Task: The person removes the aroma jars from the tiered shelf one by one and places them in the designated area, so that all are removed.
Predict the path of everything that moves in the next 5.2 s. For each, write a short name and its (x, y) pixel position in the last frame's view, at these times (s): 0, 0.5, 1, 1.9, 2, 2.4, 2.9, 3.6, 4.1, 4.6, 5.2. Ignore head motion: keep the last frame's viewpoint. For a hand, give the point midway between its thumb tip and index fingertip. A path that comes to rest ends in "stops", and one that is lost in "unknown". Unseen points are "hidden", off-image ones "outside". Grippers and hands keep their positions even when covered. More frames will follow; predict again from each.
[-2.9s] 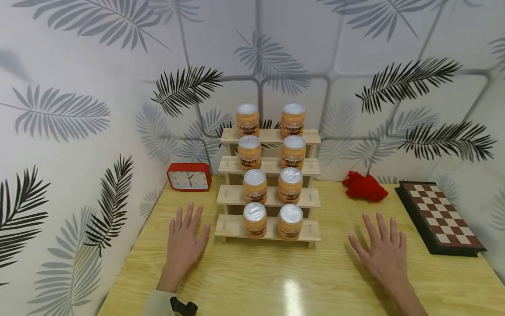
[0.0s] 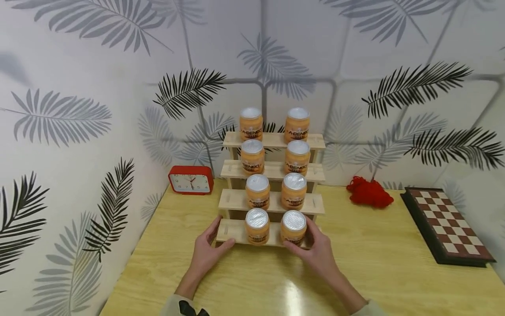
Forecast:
orange aroma jar with silver lid: (294, 226) (293, 227) (296, 227) (320, 235) (325, 235) (345, 230) (345, 222) (342, 206) stops
right hand: (289, 222) (289, 222) (292, 222) (315, 229) (318, 229) (338, 225) (338, 216) (334, 202) (332, 199) (332, 200) (340, 211)

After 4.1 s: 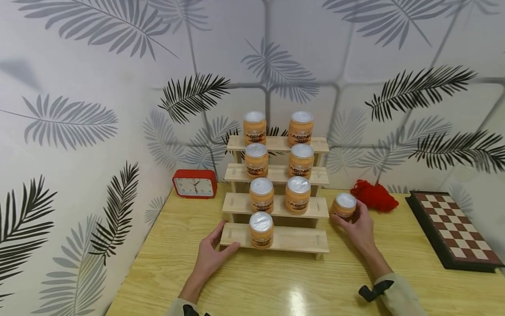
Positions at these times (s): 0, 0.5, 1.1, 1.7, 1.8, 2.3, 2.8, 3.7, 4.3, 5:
orange aroma jar with silver lid: (262, 230) (262, 230) (262, 230) (262, 230) (262, 230) (262, 230) (262, 230) (262, 229) (267, 228) (298, 228)
right hand: (336, 203) (336, 204) (344, 215) (313, 230) (307, 232) (281, 230) (263, 225) (260, 223) (265, 224) (293, 223)

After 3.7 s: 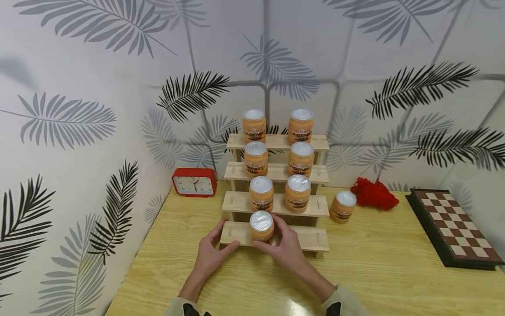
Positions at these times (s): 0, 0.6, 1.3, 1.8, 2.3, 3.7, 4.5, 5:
orange aroma jar with silver lid: (262, 227) (267, 227) (298, 226) (327, 226) (361, 220) (371, 212) stops
right hand: (260, 221) (265, 222) (293, 221) (320, 221) (352, 214) (366, 208) (366, 205) (375, 198)

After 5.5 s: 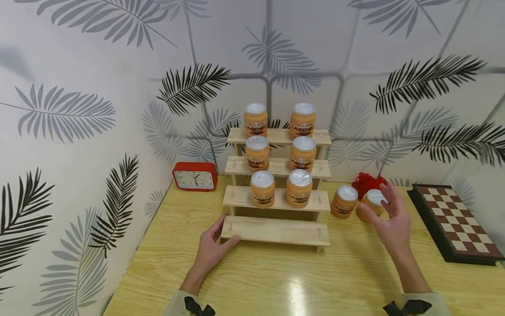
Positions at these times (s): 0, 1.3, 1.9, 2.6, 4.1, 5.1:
orange aroma jar with silver lid: (298, 188) (298, 188) (299, 187) (300, 188) (348, 198) (407, 210)
right hand: (365, 191) (301, 187) (296, 184) (295, 185) (341, 193) (397, 201)

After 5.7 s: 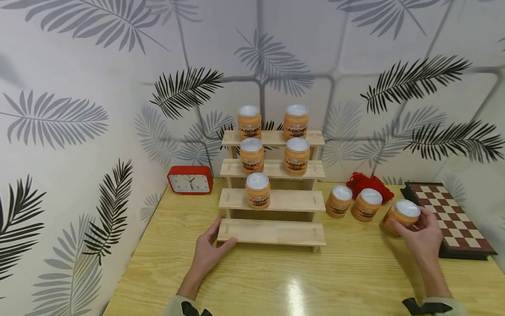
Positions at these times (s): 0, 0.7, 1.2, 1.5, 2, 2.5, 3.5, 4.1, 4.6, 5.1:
orange aroma jar with silver lid: (402, 217) (398, 212) (397, 210) stops
right hand: (393, 208) (390, 203) (390, 205) (388, 203) (399, 192) (353, 192) (287, 195) (273, 190) (262, 183) (256, 183)

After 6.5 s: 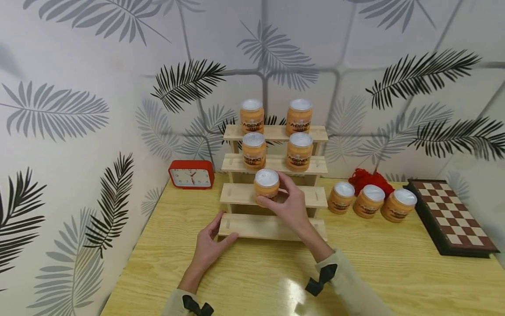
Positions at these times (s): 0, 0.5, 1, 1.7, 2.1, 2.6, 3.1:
orange aroma jar with silver lid: (266, 185) (288, 194) (328, 202) (348, 219) stops
right hand: (265, 183) (286, 189) (323, 197) (342, 211) stops

